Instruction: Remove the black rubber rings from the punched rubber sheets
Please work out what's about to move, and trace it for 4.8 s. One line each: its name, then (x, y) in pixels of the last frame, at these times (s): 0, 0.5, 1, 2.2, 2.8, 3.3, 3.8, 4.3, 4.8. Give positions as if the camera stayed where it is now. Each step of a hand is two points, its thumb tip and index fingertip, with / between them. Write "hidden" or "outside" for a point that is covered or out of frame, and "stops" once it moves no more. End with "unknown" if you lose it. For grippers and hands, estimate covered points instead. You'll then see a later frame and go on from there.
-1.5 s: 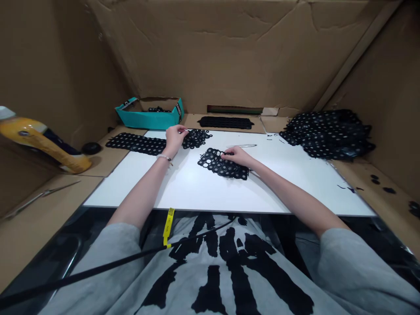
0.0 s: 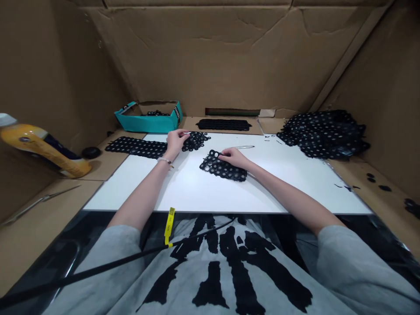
left hand: (189, 134)/(189, 133) (216, 155)/(215, 152) (218, 157)/(219, 156) (191, 134)/(191, 129) (217, 151)/(215, 152) (188, 128)/(192, 136) (199, 137)/(200, 136) (216, 150)/(214, 153) (188, 137)/(188, 136)
right hand: (218, 157)/(224, 162) (217, 155)/(216, 157) (218, 154)/(216, 158) (218, 154)/(226, 160) (219, 149)/(220, 154) (218, 157)/(224, 159) stops

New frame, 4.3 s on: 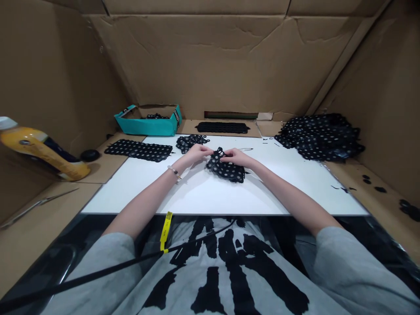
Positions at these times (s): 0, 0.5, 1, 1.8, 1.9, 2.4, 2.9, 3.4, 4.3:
left hand: (215, 153)/(213, 155) (187, 139)/(187, 138) (218, 158)/(217, 157) (212, 153)/(210, 152) (217, 159)/(215, 158) (185, 136)/(187, 137) (209, 147)/(208, 145) (216, 155)/(215, 155) (219, 154)/(218, 152)

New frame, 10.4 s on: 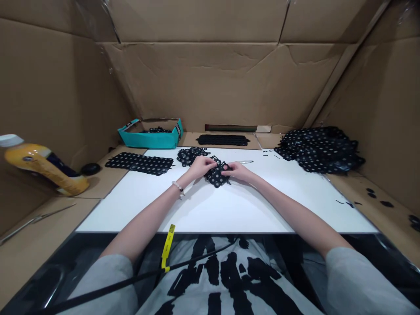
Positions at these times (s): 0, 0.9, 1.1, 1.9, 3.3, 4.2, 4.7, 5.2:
left hand: (215, 164)/(216, 166) (222, 168)/(220, 167) (210, 157)/(211, 159) (222, 171)/(220, 168) (194, 152)/(193, 153) (221, 169)/(220, 168) (221, 168)/(220, 169) (190, 151)/(192, 151)
right hand: (221, 174)/(225, 174) (221, 169)/(223, 171) (221, 170)/(228, 173) (219, 166)/(223, 169) (221, 167)/(225, 166) (220, 168)/(224, 164) (219, 169)/(225, 165) (222, 173)/(228, 167)

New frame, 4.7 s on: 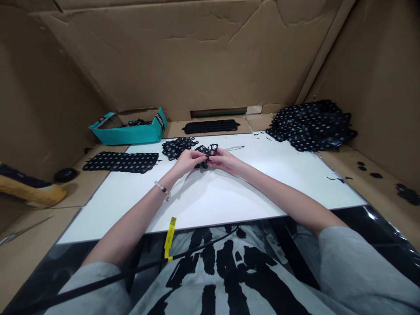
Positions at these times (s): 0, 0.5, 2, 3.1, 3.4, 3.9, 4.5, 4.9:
black punched rubber sheet: (205, 156) (201, 158) (209, 160) (204, 157) (206, 159) (214, 160) (208, 161) (209, 160)
left hand: (209, 158)/(208, 158) (174, 143)/(177, 142) (208, 162)/(206, 158) (183, 144)/(186, 145) (178, 145)/(178, 146) (215, 165)/(212, 164) (181, 145)/(183, 146) (180, 165)/(176, 163)
right hand: (206, 160)/(213, 154) (210, 163)/(217, 156) (215, 161)/(211, 155) (208, 159)/(214, 155) (210, 159)/(215, 156) (214, 161)/(217, 155) (210, 165)/(212, 162) (211, 164)/(214, 163)

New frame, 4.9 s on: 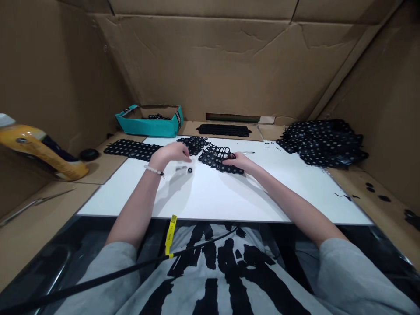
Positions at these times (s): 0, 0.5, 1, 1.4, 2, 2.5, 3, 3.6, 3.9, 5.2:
left hand: (192, 161)/(189, 158) (189, 149)/(188, 145) (213, 153)/(213, 152) (211, 153)/(212, 152) (183, 149)/(181, 148) (185, 139)/(183, 139) (204, 147)/(203, 146) (208, 148)/(206, 147) (187, 137)/(186, 137) (224, 162)/(220, 160)
right hand: (221, 164)/(224, 163) (221, 164)/(224, 163) (223, 161)/(223, 159) (225, 161)/(223, 160) (227, 163)/(222, 161) (226, 164)/(221, 161) (227, 162)/(223, 157) (223, 163)/(217, 157) stops

